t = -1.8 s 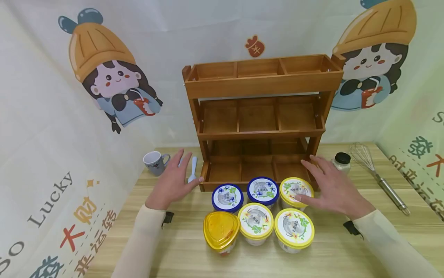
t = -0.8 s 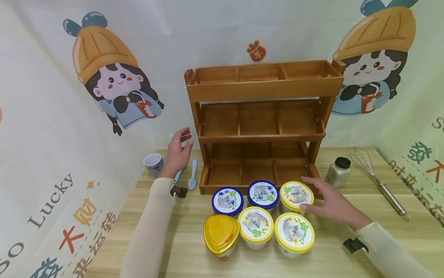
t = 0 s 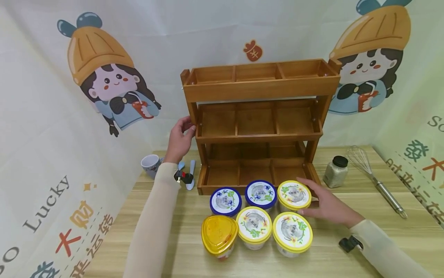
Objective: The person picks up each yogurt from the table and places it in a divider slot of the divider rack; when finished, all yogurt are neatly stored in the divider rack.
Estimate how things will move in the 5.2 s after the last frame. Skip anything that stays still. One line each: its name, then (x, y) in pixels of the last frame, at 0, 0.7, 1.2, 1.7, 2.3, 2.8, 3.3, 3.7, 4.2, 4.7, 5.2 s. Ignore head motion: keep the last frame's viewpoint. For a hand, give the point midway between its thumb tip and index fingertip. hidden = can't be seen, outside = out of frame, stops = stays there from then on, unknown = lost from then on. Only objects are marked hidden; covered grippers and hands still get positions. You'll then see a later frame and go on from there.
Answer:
short yellow-rimmed yogurt cup: (293, 197) (302, 187) (298, 170) (292, 168) (288, 173) stops
right hand: (286, 190) (294, 179) (291, 163) (285, 163) (283, 168) (288, 165) (292, 167) (289, 183) (288, 203) (287, 221) (285, 222)

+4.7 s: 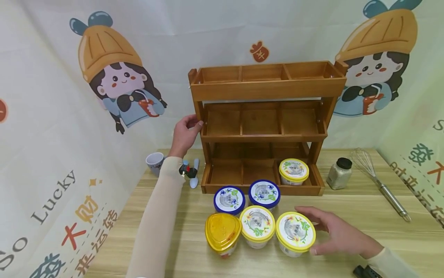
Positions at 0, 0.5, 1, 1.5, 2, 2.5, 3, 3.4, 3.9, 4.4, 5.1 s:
yellow-rimmed yogurt cup: (296, 234) (295, 233) (303, 214) (299, 191) (285, 170) (270, 159) (260, 160) (257, 163) (258, 166) stops
right hand: (290, 220) (288, 221) (295, 203) (291, 182) (278, 164) (266, 154) (257, 157) (253, 159) (255, 162) (256, 158) (260, 165)

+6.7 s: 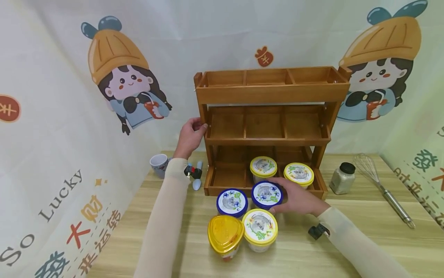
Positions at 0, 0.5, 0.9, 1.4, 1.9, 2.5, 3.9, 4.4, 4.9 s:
blue-rimmed yogurt cup: (267, 196) (268, 193) (266, 182) (255, 170) (239, 162) (229, 163) (226, 169) stops
right hand: (260, 190) (261, 185) (260, 175) (250, 164) (235, 157) (225, 158) (225, 161) (230, 160) (237, 171)

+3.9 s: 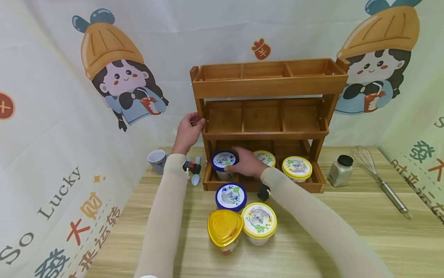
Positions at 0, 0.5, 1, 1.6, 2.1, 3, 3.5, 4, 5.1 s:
yellow-rimmed yogurt cup: (259, 222) (259, 222) (259, 222) (259, 222) (259, 222) (261, 221) (269, 208) (280, 180) (307, 114)
right hand: (223, 157) (228, 156) (235, 167) (249, 184) (254, 200) (255, 209) (262, 198) (273, 174) (300, 112)

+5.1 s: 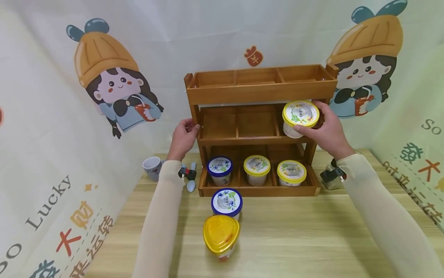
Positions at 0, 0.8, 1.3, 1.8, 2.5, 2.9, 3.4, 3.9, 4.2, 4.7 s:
right hand: (292, 116) (292, 121) (297, 125) (298, 146) (256, 179) (234, 193) (216, 212) (212, 225) (211, 230) (212, 232)

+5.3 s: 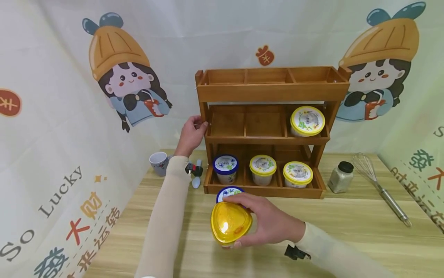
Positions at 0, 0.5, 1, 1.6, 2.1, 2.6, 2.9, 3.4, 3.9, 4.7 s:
yogurt cup with triangular golden lid: (231, 223) (247, 190) (261, 152) (273, 122) (268, 120) stops
blue-rimmed yogurt cup: (230, 195) (230, 195) (230, 195) (230, 195) (230, 195) (230, 195) (230, 195) (230, 195) (230, 195) (232, 205)
right hand: (223, 216) (240, 184) (254, 149) (266, 124) (259, 121) (257, 122) (262, 125) (265, 145) (244, 172) (228, 198)

